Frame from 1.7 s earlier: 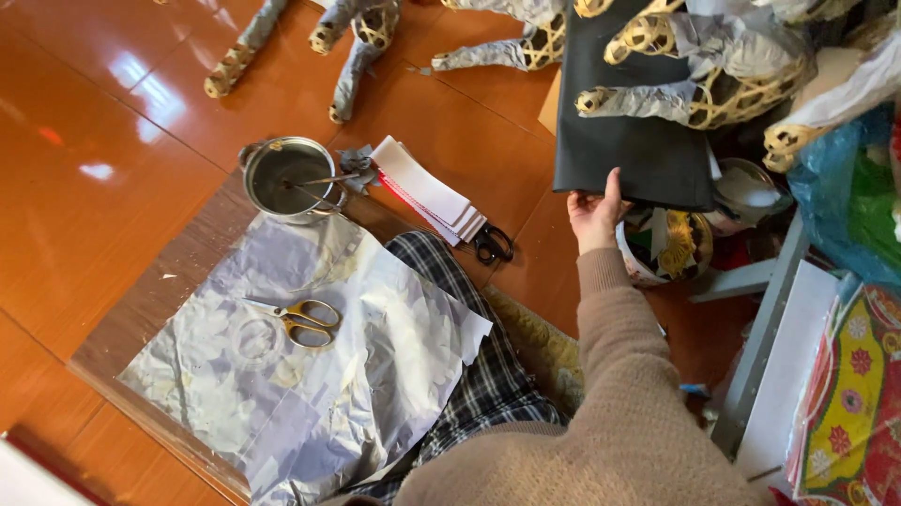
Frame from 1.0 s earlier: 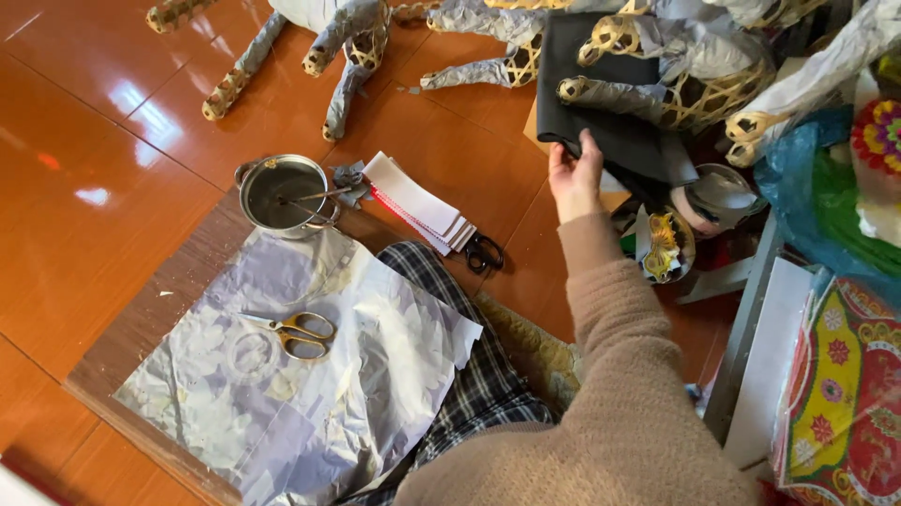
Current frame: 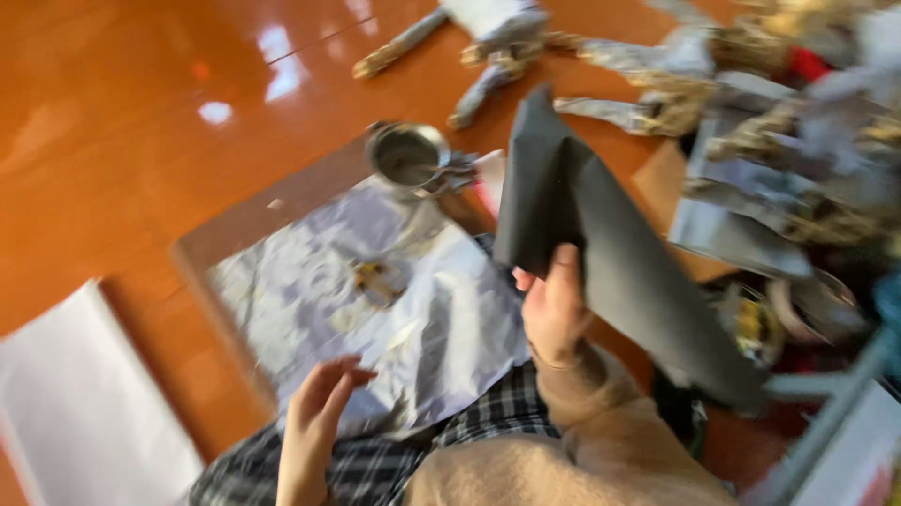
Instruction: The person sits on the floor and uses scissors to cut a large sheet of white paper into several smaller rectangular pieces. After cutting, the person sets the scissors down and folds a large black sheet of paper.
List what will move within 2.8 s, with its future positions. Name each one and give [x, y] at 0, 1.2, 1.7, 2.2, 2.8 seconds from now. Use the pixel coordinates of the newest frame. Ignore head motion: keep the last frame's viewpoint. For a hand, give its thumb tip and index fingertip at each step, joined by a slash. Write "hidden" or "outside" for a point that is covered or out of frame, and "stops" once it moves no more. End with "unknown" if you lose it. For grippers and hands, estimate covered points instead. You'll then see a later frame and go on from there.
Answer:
folded stack of black paper: [598, 239] [290, 296] [281, 289] stops
folded pinkish-white paper sheet: [87, 408] [92, 430] [98, 417] outside outside
left hand: [351, 376]/[359, 363] [167, 458]/[146, 468] outside outside outside
right hand: [530, 263]/[551, 256] [355, 355]/[361, 357] unknown

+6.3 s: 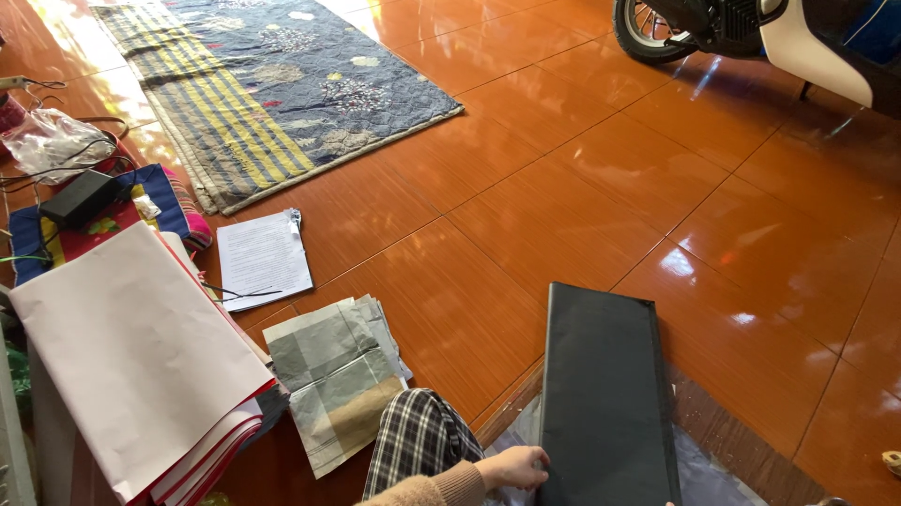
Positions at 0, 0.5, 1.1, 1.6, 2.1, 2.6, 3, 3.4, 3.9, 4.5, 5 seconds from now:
folded stack of black paper: [607, 401] [605, 401] [598, 397] [557, 395] [559, 388] [555, 383] [552, 377] [554, 379] [557, 380] [558, 382] [563, 391]
left hand: [546, 475]/[547, 469] [547, 477]/[546, 471] [544, 455]/[544, 462] [450, 344]/[467, 349] [467, 382]/[462, 361] [464, 384]/[453, 361] [466, 383]/[455, 360] [470, 385]/[458, 359] [471, 383]/[458, 359] [464, 366]/[460, 362] [465, 368]/[460, 361]

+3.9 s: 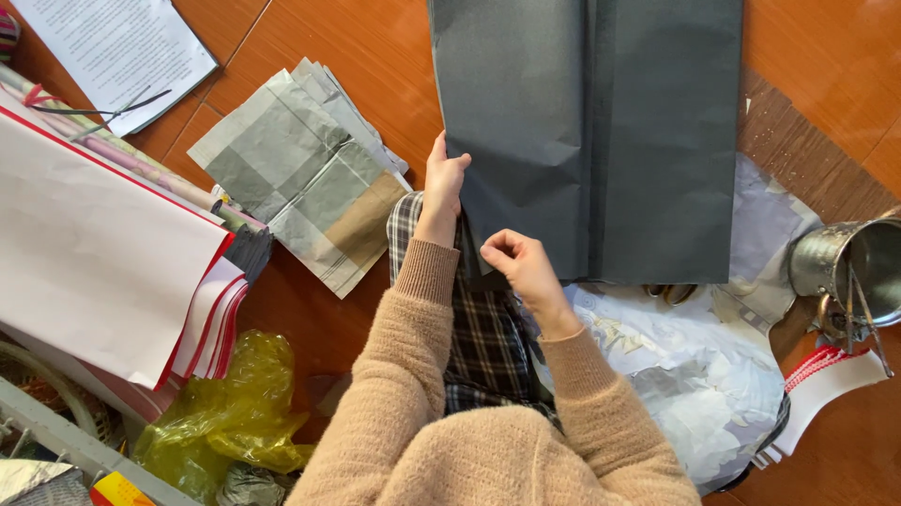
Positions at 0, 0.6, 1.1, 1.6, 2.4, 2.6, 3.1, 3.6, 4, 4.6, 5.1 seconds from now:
folded stack of black paper: [588, 129] [588, 129] [594, 139] [594, 149] [579, 149] [569, 146] [569, 149] [596, 159] [596, 159] [589, 141] [586, 132]
large black paper sheet: hidden hidden hidden hidden hidden [626, 125] [668, 101] outside [392, 76] [298, 74] [274, 83]
left hand: [473, 153]/[450, 123] [460, 132]/[452, 124] [461, 132]/[452, 121] [479, 131]/[442, 94] [585, 222]/[570, 211] [599, 223]/[590, 233] [724, 149]/[680, 162] outside [209, 118]/[210, 109] [142, 155]/[152, 134] [196, 108]/[143, 87]
right hand: [482, 248]/[483, 248] [491, 244]/[494, 246] [592, 206]/[592, 205] [743, 240]/[738, 243] [679, 267]/[709, 241] [683, 268]/[713, 240] [691, 255]/[717, 232] [678, 266]/[701, 231] [686, 283]/[709, 246] [686, 285]/[728, 246] [716, 242]/[719, 239]

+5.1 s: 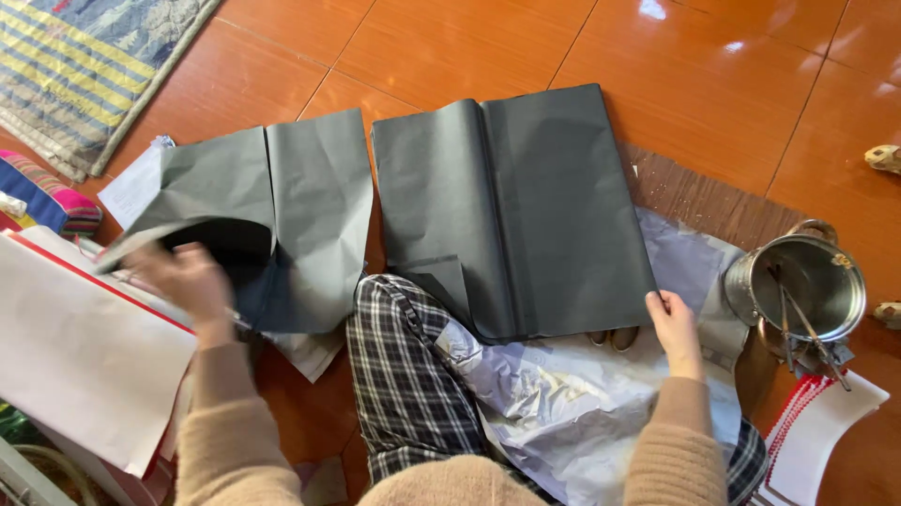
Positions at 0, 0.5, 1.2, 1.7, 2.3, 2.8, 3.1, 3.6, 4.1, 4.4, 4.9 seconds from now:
folded stack of black paper: [507, 218] [499, 213] [542, 207] [589, 205] [602, 209] [506, 234] [501, 261] [325, 291] outside outside outside
large black paper sheet: [268, 225] [217, 264] [217, 264] [217, 264] [217, 264] [217, 264] [217, 264] [217, 264] [217, 264] [217, 264] [249, 247]
left hand: [183, 249]/[144, 241] [403, 274]/[418, 245] [527, 234]/[532, 237] [539, 280]/[546, 250] [519, 279]/[518, 277] [483, 289]/[485, 278] [484, 311]/[485, 299] [355, 365]/[351, 326] [44, 435]/[22, 427] [60, 443]/[39, 453] [289, 331]/[287, 318]
right hand: [642, 291]/[653, 289] [638, 290]/[657, 278] [649, 287]/[656, 278] [642, 279]/[647, 273] [615, 267]/[622, 251] [565, 286]/[576, 257] [587, 299]/[593, 282] [465, 347]/[463, 304] [457, 390]/[442, 365] [490, 361]/[478, 340] [489, 384]/[476, 361]

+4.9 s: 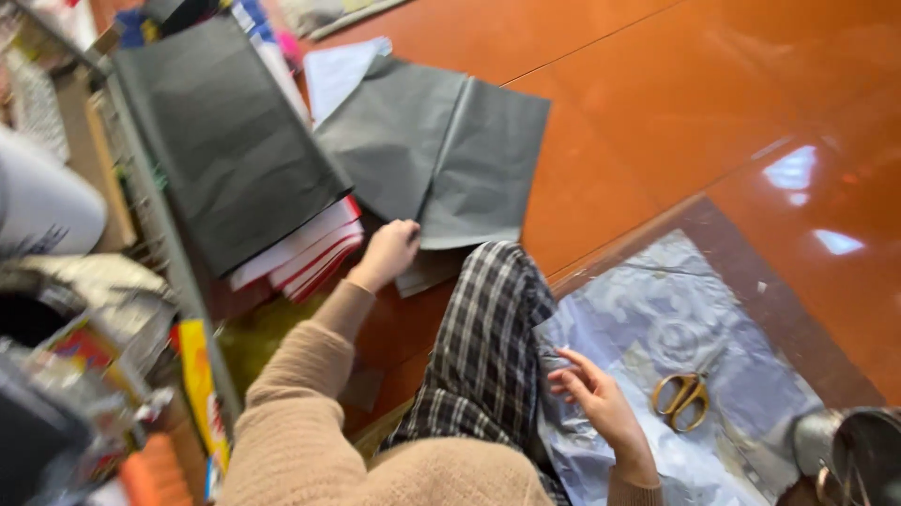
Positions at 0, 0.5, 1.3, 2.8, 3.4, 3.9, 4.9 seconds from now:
large black paper sheet: [436, 155] [435, 158] [515, 158] [601, 50] [527, 129] [633, 230] [733, 326]
left hand: [412, 239]/[415, 229] [400, 208]/[400, 208] outside [507, 129]/[456, 102] [468, 102]/[414, 75] [575, 140]/[590, 112] [526, 187]/[527, 173]
right hand: [566, 376]/[559, 353] [553, 390]/[564, 363] [549, 403]/[543, 387] [664, 217]/[657, 201] [631, 270]/[624, 272] [708, 278]/[687, 284] outside

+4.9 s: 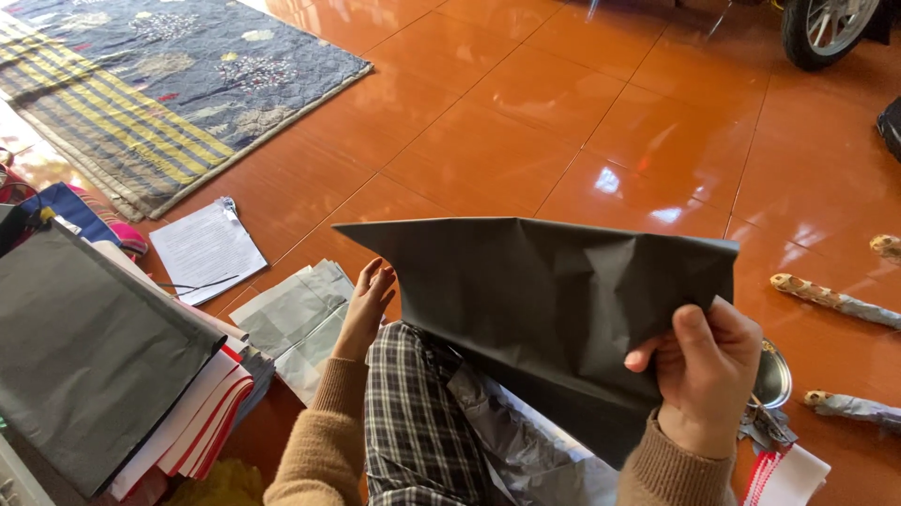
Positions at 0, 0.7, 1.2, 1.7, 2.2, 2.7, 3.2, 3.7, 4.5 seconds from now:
large black paper sheet: [549, 309] [549, 314] [544, 266] [555, 207] [509, 281] [503, 274] [502, 273] [490, 273] [490, 271]
left hand: [383, 271]/[382, 259] [340, 249]/[344, 251] [399, 168]/[389, 185] [414, 259]/[401, 266] [393, 301]/[387, 308] [387, 302]/[381, 309] [391, 289]/[386, 297] [385, 292]/[375, 292] [501, 317]/[504, 297]
right hand: [683, 305]/[687, 339] [751, 282]/[743, 303] [722, 204]/[717, 217] [682, 309]/[680, 312] [601, 362]/[600, 366] [595, 342]/[601, 356] [592, 300]/[604, 280] [581, 298]/[580, 283] [581, 295]/[584, 283]

